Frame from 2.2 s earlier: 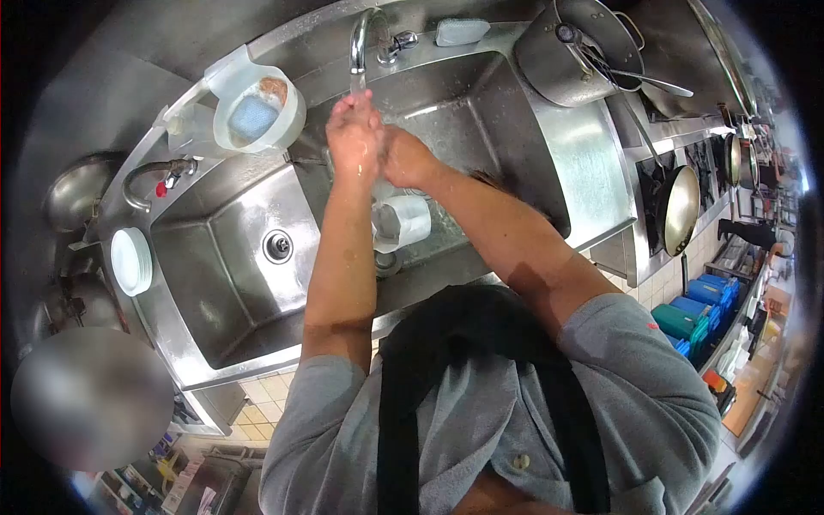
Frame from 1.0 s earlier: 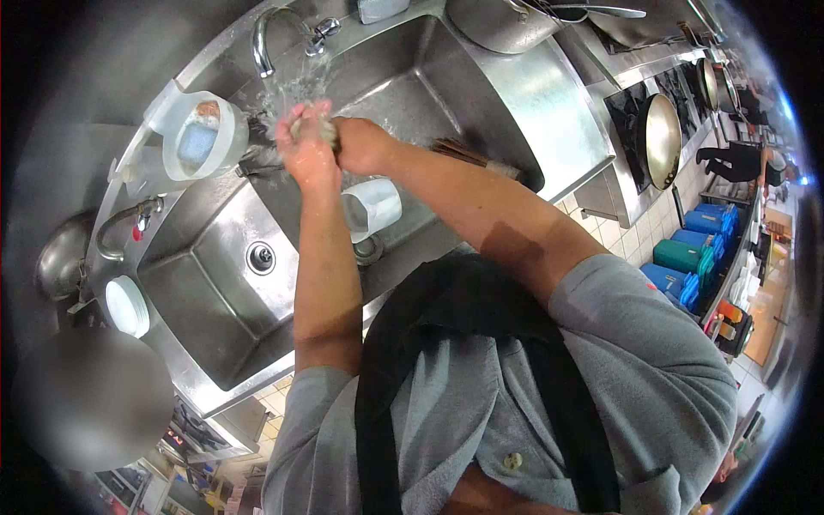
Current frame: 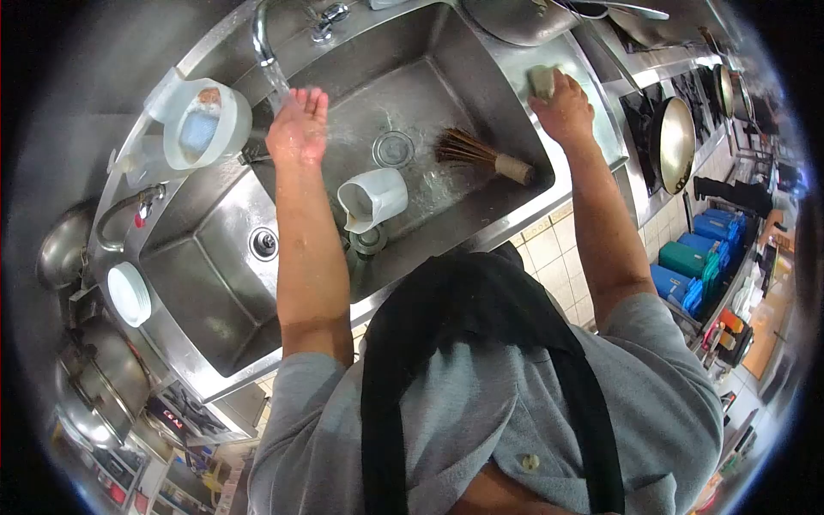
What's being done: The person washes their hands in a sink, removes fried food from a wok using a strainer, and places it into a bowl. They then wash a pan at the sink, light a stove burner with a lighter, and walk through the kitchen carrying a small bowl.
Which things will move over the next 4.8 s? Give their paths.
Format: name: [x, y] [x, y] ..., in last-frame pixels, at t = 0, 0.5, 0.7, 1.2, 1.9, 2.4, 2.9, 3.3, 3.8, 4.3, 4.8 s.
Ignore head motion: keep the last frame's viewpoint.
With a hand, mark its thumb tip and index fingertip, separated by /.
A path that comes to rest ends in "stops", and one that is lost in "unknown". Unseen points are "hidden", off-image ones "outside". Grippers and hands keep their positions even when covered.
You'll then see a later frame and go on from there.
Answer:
wet olive dishcloth: [542, 82] [567, 95] stops
chrome faucet handle: [335, 14] [335, 14] [335, 14] [335, 13] [347, 10] [356, 19] [356, 19] [356, 19] [356, 19] hidden hidden
left hand: [286, 98]/[296, 91] [271, 101]/[286, 89] [313, 79]/[320, 72] [335, 13]/[338, 15] outside/[347, 12] [502, 175]/[475, 158] [607, 238]/[605, 219] [675, 259]/[676, 251] [694, 262]/[691, 253] [650, 229]/[645, 224] [669, 191]/[666, 187]
right hand: [540, 96]/[560, 72] [281, 107]/[279, 104] [322, 91]/[322, 91] [506, 189]/[500, 180] [513, 203]/[516, 196] [546, 227]/[549, 216] [599, 337]/[601, 333] [609, 319]/[611, 317] [593, 356]/[590, 354] [654, 326]/[653, 326] [680, 290]/[676, 293]

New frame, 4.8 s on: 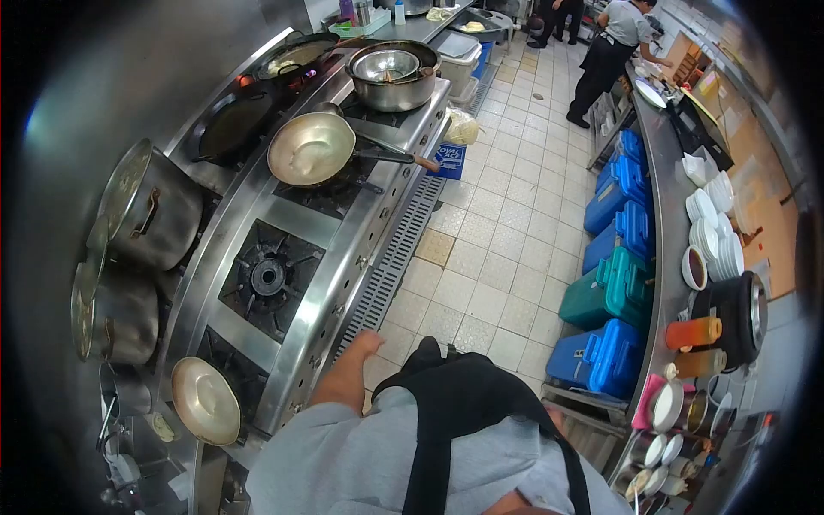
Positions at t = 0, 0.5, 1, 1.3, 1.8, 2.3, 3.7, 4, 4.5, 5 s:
mesh skimmer with wooden handle: [301, 54] [301, 54] [301, 54] [301, 54] [301, 54] [298, 41] [285, 43] [282, 37] [311, 24] [308, 40]
battered fried food pieces: [282, 66] [282, 66] [282, 66] [282, 66] [282, 66] [292, 48] [333, 14] [348, 5] stops
left hand: [378, 347]/[379, 341] [411, 283]/[405, 290] [408, 288]/[410, 298] [387, 249]/[387, 253] [477, 267]/[468, 271] [470, 245]/[471, 253] [476, 230]/[472, 241] [467, 230]/[464, 241] stops
right hand: [537, 408]/[538, 410] [567, 330]/[567, 334] [508, 107]/[505, 109] [443, 43]/[437, 47] [361, 32]/[357, 41] [354, 36]/[349, 36] [370, 37]/[358, 36] [379, 37]/[367, 31] [384, 27]/[374, 22] [373, 31]/[365, 32]

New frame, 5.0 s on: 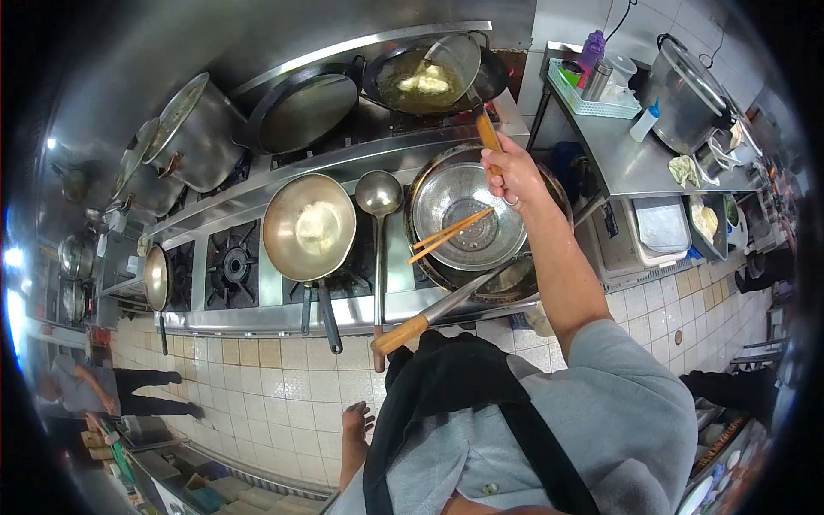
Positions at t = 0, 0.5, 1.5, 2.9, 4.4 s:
mesh skimmer with wooden handle: [451, 67] [414, 53] [475, 53] [456, 40] [451, 27]
battered fried food pieces: [426, 81] [404, 85] [404, 93] stops
right hand: [487, 154]/[484, 139] [475, 165]/[478, 133] [495, 132]/[499, 113] [506, 165]/[513, 131] [511, 153]/[511, 118]

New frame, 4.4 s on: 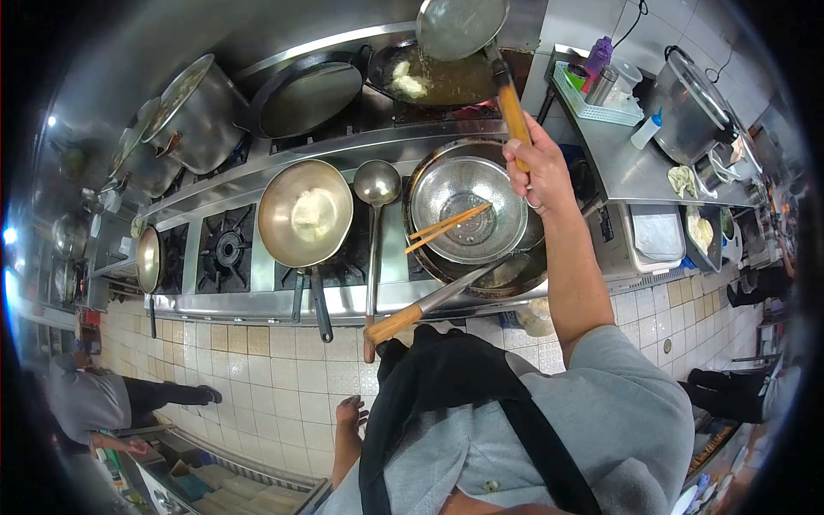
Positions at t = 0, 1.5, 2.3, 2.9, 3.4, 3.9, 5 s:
mesh skimmer with wooden handle: [461, 22] [538, 121] [458, 70] [439, 73] stops
battered fried food pieces: [408, 82] [408, 82] [408, 82] [426, 66] [447, 62] stops
left hand: [360, 398]/[358, 395] [342, 419]/[342, 418] [377, 416]/[374, 411] [381, 418]/[378, 415] [377, 424]/[374, 419] [345, 396]/[345, 394] [429, 418]/[427, 413]
right hand: [514, 147]/[517, 114] [548, 368]/[568, 328] [473, 140]/[477, 140] [484, 122]/[479, 126] [578, 161]/[567, 153] [544, 377]/[540, 370] [569, 454]/[570, 452]

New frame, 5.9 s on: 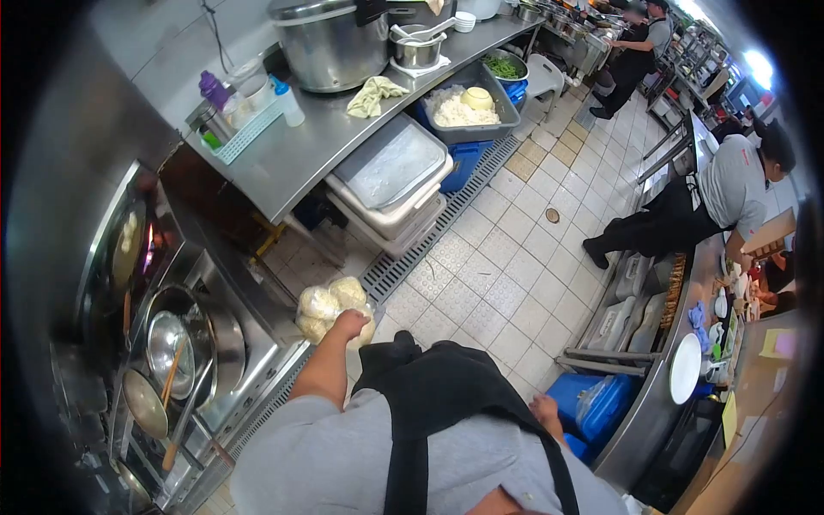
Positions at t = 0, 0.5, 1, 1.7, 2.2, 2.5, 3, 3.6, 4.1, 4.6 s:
pale green towel: [375, 95] [375, 95] [373, 94] [420, 130] [447, 134] [449, 177] [431, 218] [412, 168] [353, 93] [353, 93]
left hand: [369, 321]/[365, 323] [427, 224]/[418, 223] [387, 107]/[375, 101] [414, 104]/[413, 110] [458, 110]/[465, 114] [440, 166]/[424, 175] [437, 197]/[429, 193] [436, 189]/[420, 192] [534, 326]/[534, 330] [503, 405]/[502, 406]
right hand: [529, 404]/[531, 402] [568, 322]/[566, 322] [560, 204]/[560, 205] [514, 149]/[510, 154] [448, 115]/[452, 124] [451, 148]/[441, 164] [439, 192]/[433, 200] [413, 132]/[402, 135] [376, 140]/[363, 134] [446, 250]/[441, 246]

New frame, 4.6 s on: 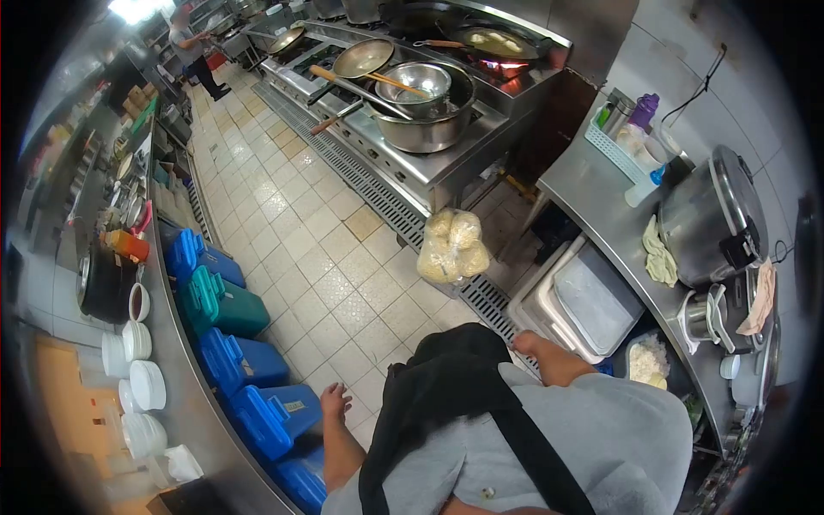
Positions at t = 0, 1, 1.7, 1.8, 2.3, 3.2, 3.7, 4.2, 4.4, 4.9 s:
mesh skimmer with wooden handle: [494, 44] [494, 44] [494, 44] [494, 44] [497, 41] [538, 28] [501, 39] [486, 18] [486, 13] [503, 22]
battered fried food pieces: [496, 41] [496, 41] [496, 41] [496, 41] [496, 41] [496, 41] [468, 35] [451, 22] [447, 17] [427, 9]
left hand: [344, 386]/[342, 385] [308, 348]/[310, 348] [272, 243]/[274, 245] [277, 246]/[280, 249] [276, 236]/[279, 239] [283, 213]/[285, 217] [283, 218]/[284, 225] [284, 235]/[282, 232] [284, 223]/[286, 230] [286, 220]/[287, 225]
right hand: [511, 349]/[515, 345] [361, 192]/[363, 197] [414, 53]/[415, 58] [419, 45]/[420, 51] [445, 36]/[445, 39] [453, 49]/[473, 42] [443, 47]/[449, 46] [427, 42]/[441, 37] [426, 45]/[446, 38] [437, 49]/[456, 44]

